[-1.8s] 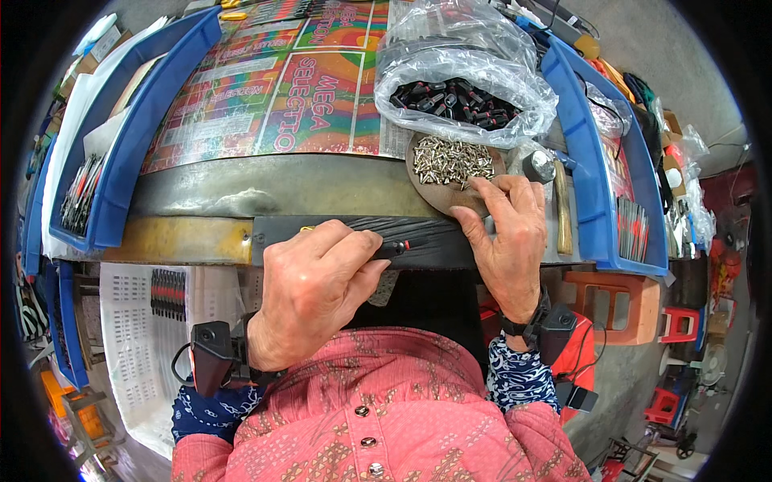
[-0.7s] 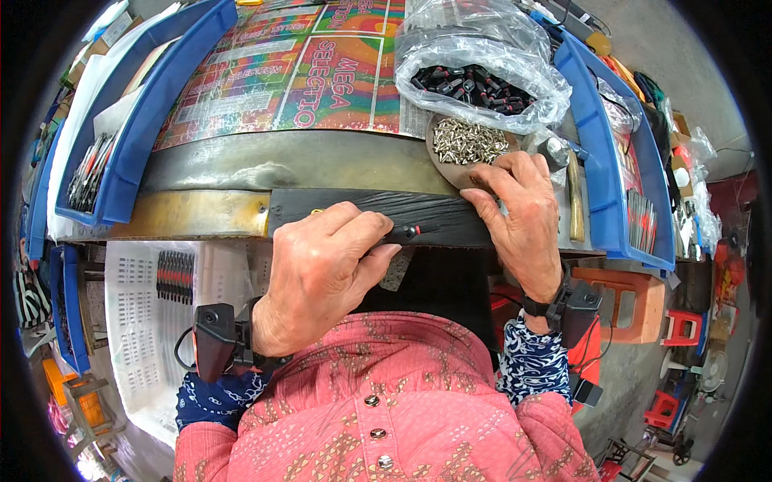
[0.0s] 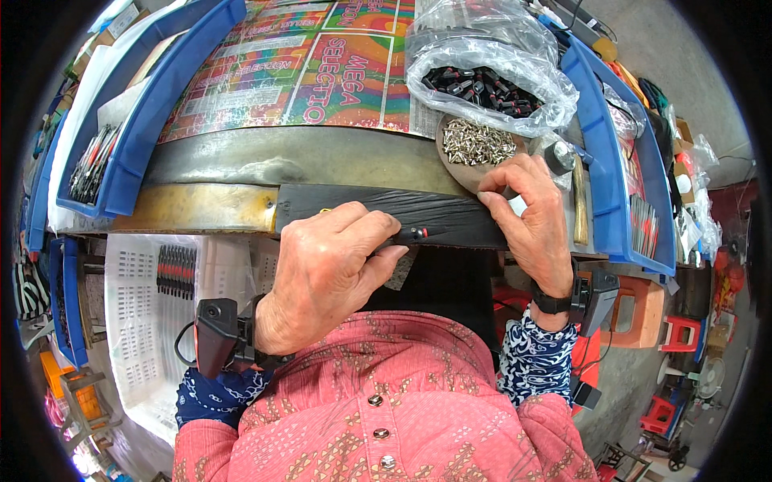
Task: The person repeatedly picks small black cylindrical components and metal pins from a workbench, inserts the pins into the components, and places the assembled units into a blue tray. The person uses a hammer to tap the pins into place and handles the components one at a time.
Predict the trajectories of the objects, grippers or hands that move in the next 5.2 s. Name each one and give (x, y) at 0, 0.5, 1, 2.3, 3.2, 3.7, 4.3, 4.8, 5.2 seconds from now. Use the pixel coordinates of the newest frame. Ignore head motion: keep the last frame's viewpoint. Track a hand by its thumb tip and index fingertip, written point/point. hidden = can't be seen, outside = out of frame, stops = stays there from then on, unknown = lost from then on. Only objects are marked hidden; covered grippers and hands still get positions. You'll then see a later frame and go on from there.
black and red drawing compass: (403, 236) (405, 237) (410, 246) (408, 252) (409, 257) (409, 258) (407, 256) (408, 260) (405, 263)
small silver screw: (478, 194) (476, 202) (428, 240) (424, 248) hidden hidden hidden hidden hidden
right hand: (491, 195)/(493, 189) (484, 204)/(490, 196) (432, 246)/(443, 236) (421, 253)/(433, 223) (423, 247)/(422, 246) (416, 246)/(419, 243) (431, 237)/(412, 239) (417, 250)/(416, 245) (426, 250)/(413, 247)

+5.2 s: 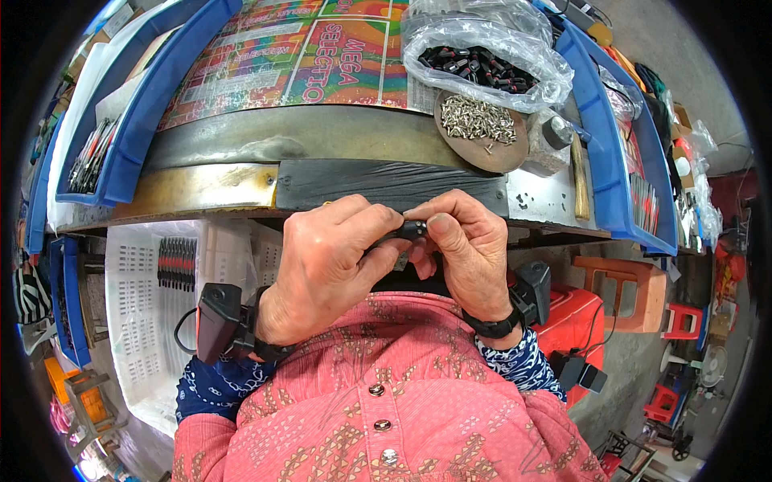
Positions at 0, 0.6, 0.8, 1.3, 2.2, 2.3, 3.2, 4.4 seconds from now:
black and red drawing compass: (407, 230) (380, 205) (265, 148) (133, 49) outside stops
left hand: (394, 245)/(391, 229) (365, 223)/(359, 202) (269, 164)/(258, 144) (134, 57)/(131, 51) (288, 8)/outside (291, 7)/outside (286, 23)/(295, 13) (123, 127)/(123, 124)
right hand: (428, 220)/(414, 218) (445, 216)/(441, 194) (477, 212)/(476, 198) (524, 219)/(525, 211) (502, 212)/(508, 206) (503, 211)/(508, 201) (510, 207)/(512, 206) (517, 188)/(517, 190)

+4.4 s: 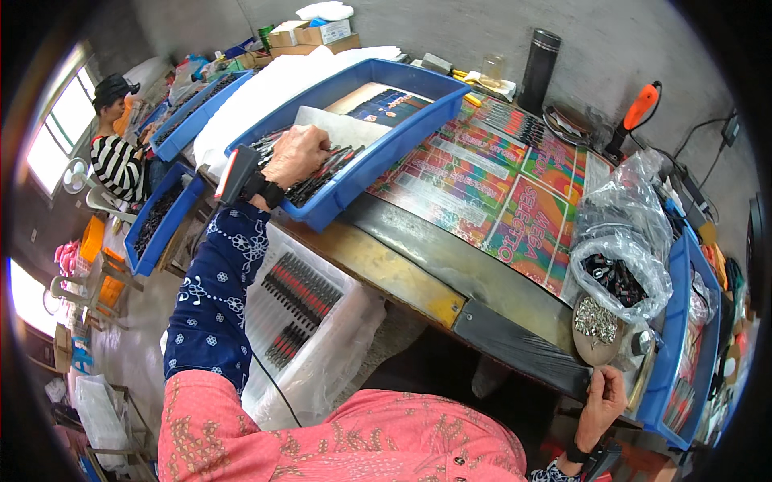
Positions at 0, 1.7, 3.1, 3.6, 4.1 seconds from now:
metal compass leg with red grip: hidden hidden (535, 382) (547, 390) (549, 390)
metal compass leg with red grip: hidden (669, 385) (571, 395) (551, 392) (551, 393)
left hand: (323, 150)/(323, 147) (285, 115)/(289, 98) (545, 375)/(547, 366) (553, 387)/(552, 384) (552, 391)/(553, 386)
right hand: (597, 373)/(596, 374) (666, 388)/(673, 377) (552, 403)/(576, 361) (533, 399)/(560, 357) (529, 401)/(558, 361)

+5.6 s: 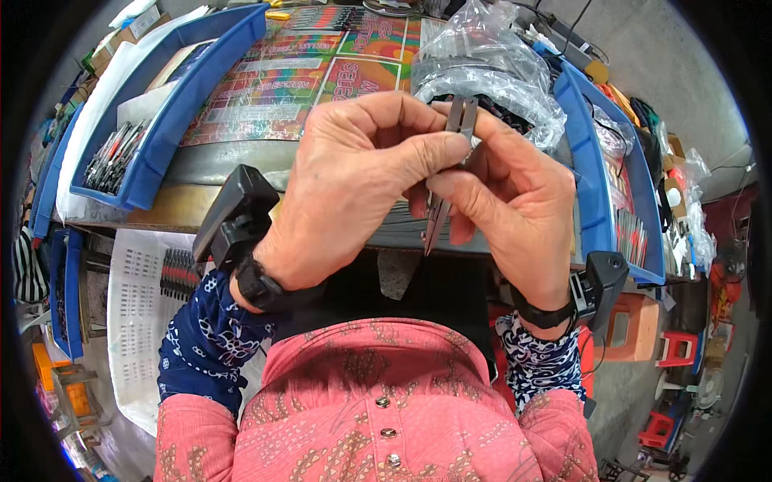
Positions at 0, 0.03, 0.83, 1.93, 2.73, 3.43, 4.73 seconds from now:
metal compass leg with red grip: (445, 163) (446, 156) (434, 135) (423, 213) (392, 201) (422, 240) (420, 274)
metal compass leg with red grip: (456, 166) (458, 160) (446, 138) (427, 219) (394, 207) (424, 248) (423, 280)
black compass head with red ring: hidden hidden hidden hidden hidden (483, 224) (452, 265)
left hand: (459, 142)/(457, 143) (459, 133)/(457, 134) (445, 109)/(443, 109) (427, 228)/(429, 201) (395, 216)/(396, 191) (418, 258)/(423, 234) (413, 288)/(424, 265)
right hand: (434, 176)/(434, 119) (433, 166)/(433, 104) (431, 143)/(426, 97) (480, 177)/(475, 170) (481, 119)/(480, 115) (468, 241)/(475, 211) (449, 265)/(443, 253)

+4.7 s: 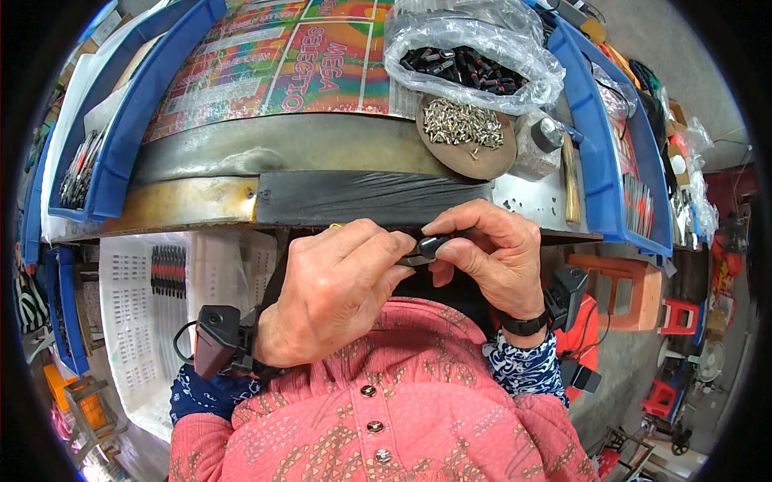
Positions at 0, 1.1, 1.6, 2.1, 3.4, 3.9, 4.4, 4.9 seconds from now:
metal compass leg with red grip: (403, 255) (388, 270) hidden hidden hidden hidden hidden hidden
metal compass leg with red grip: (407, 261) (391, 274) hidden hidden hidden hidden hidden hidden
black compass head with red ring: (439, 243) (419, 263) (414, 284) (410, 288) (415, 271) (421, 273) (435, 242) (402, 204)
left hand: (396, 271)/(406, 246) (389, 282)/(394, 259) (389, 300)/(395, 278) (388, 301)/(393, 281) (394, 282)/(397, 261) (398, 284)/(402, 262) (407, 260)/(411, 234) (379, 220)/(379, 195)
right hand: (436, 243)/(428, 229) (414, 272)/(414, 247) (416, 290)/(415, 271) (413, 290)/(409, 277) (413, 277)/(412, 258) (420, 276)/(416, 259) (464, 234)/(470, 202) (475, 187)/(483, 157)

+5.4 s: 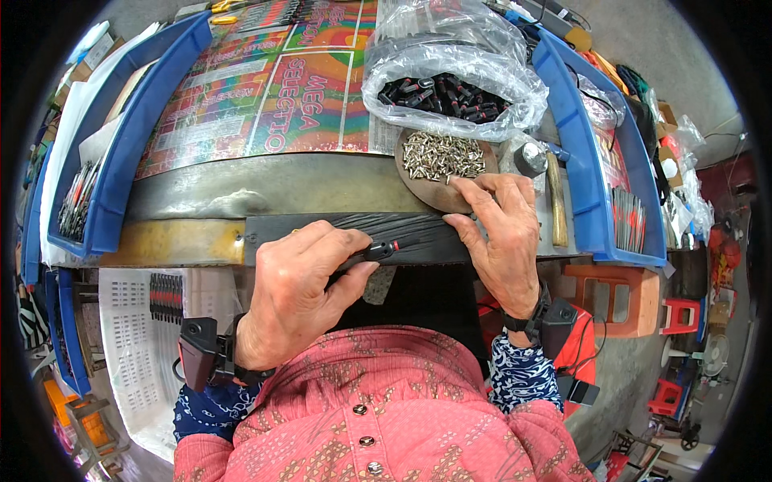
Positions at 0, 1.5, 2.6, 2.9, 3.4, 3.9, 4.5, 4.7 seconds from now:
black compass head with red ring: (385, 249) (387, 272) (386, 278) (386, 280) (386, 276) (389, 284) (403, 261) (401, 246)
small silver screw: (452, 181) (404, 260) (387, 271) (383, 276) (389, 274) hidden hidden hidden
left hand: (364, 268)/(361, 243) (366, 291)/(359, 272) (373, 300)/(365, 283) (375, 299)/(365, 283) (364, 294)/(367, 272) (374, 295)/(371, 284) (384, 277)/(381, 261) (382, 265)/(378, 248)
right hand: (453, 218)/(460, 179) (410, 261)/(421, 250) (396, 271)/(401, 261) (397, 276)/(400, 267) (394, 278)/(395, 261) (394, 272)/(394, 269) (405, 259)/(412, 250) (447, 208)/(459, 190)

